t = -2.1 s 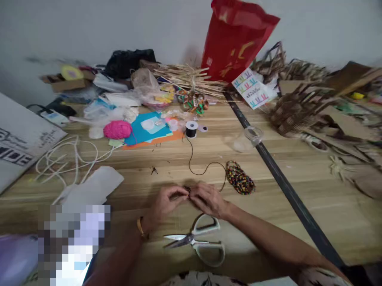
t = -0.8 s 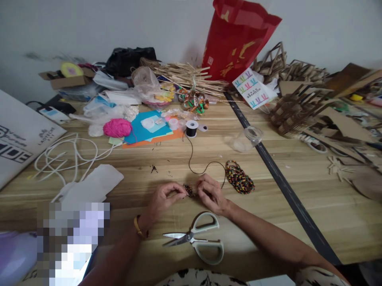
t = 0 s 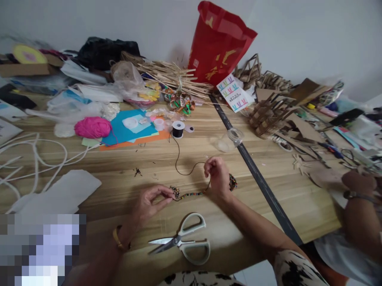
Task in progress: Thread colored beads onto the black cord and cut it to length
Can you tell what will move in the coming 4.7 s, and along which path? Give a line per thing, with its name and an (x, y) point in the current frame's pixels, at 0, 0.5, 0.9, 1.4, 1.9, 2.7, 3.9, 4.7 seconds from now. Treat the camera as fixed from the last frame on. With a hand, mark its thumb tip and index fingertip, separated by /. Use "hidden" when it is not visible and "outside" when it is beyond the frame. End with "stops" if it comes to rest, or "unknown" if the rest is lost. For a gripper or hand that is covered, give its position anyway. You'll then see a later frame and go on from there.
left hand: (172, 199)/(172, 196) (172, 197)/(173, 197) (174, 198)/(174, 201) (176, 200)/(176, 204) (175, 200)/(175, 202) (165, 197)/(168, 197) (167, 198)/(169, 201) (169, 197)/(170, 197)
right hand: (217, 160)/(210, 167) (176, 202)/(177, 201) (177, 202)/(179, 203) (175, 206)/(177, 205) (175, 204)/(175, 204) (180, 192)/(180, 194) (180, 193)/(180, 197) (181, 196)/(181, 199)

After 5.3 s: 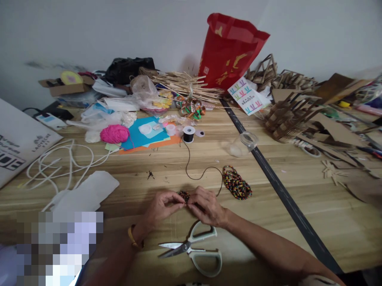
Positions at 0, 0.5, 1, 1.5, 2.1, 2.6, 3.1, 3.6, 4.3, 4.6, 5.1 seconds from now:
right hand: (190, 206)/(188, 208) (190, 206)/(188, 208) (189, 206)/(189, 208) (189, 206)/(189, 207) (189, 206)/(188, 208) (189, 206)/(188, 207) (190, 206)/(189, 208) (189, 206)/(188, 208) (187, 210)/(188, 209) (186, 211)/(185, 209) (202, 197)/(200, 196)

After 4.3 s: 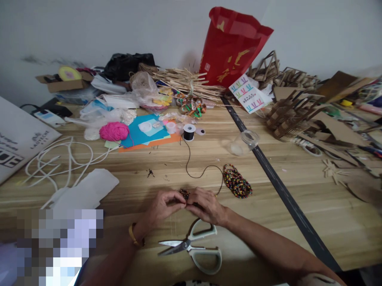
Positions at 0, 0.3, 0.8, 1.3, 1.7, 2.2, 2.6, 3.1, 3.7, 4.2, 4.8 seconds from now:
left hand: (185, 205)/(186, 206) (186, 205)/(183, 207) (185, 204)/(181, 205) (184, 205)/(182, 204) (184, 204)/(183, 202) (183, 202)/(182, 201) (185, 200)/(185, 204) (184, 201)/(184, 205) (179, 197)/(179, 202) (175, 199)/(178, 201) (173, 197)/(177, 199)
right hand: (187, 209)/(188, 208) (186, 210)/(185, 207) (202, 195)/(201, 195) (220, 168)/(214, 169) (189, 206)/(190, 195) (188, 204)/(186, 205) (189, 204)/(188, 206) (188, 204)/(186, 205) (190, 200)/(187, 201) (189, 199)/(187, 197) (191, 196)/(189, 199)

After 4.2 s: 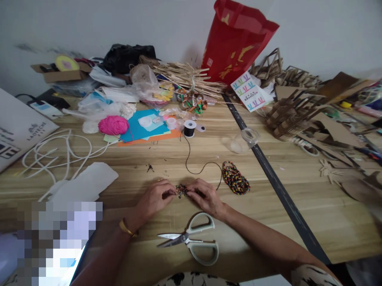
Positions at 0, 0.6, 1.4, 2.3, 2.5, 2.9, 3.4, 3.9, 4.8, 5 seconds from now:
left hand: (174, 194)/(178, 196) (173, 192)/(176, 194) (173, 191)/(175, 194) (180, 198)/(181, 196) stops
right hand: (188, 194)/(187, 192) (190, 191)/(188, 194) (191, 190)/(190, 193) (190, 198)/(189, 200) stops

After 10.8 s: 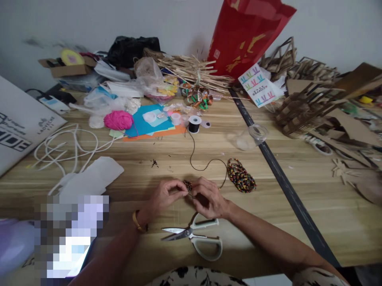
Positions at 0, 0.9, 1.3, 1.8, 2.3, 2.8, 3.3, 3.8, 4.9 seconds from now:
left hand: (188, 192)/(187, 195) (188, 193)/(187, 197) (188, 192)/(186, 196) (178, 183)/(180, 183) (178, 185)/(181, 187) (180, 186)/(181, 187) (185, 191)/(185, 191) (186, 193)/(187, 192) (188, 192)/(188, 195)
right hand: (193, 200)/(192, 198) (192, 197)/(189, 197) (192, 196)/(189, 196) (202, 182)/(203, 185) (198, 184)/(199, 187) (195, 188)/(195, 190) (193, 193)/(193, 195) stops

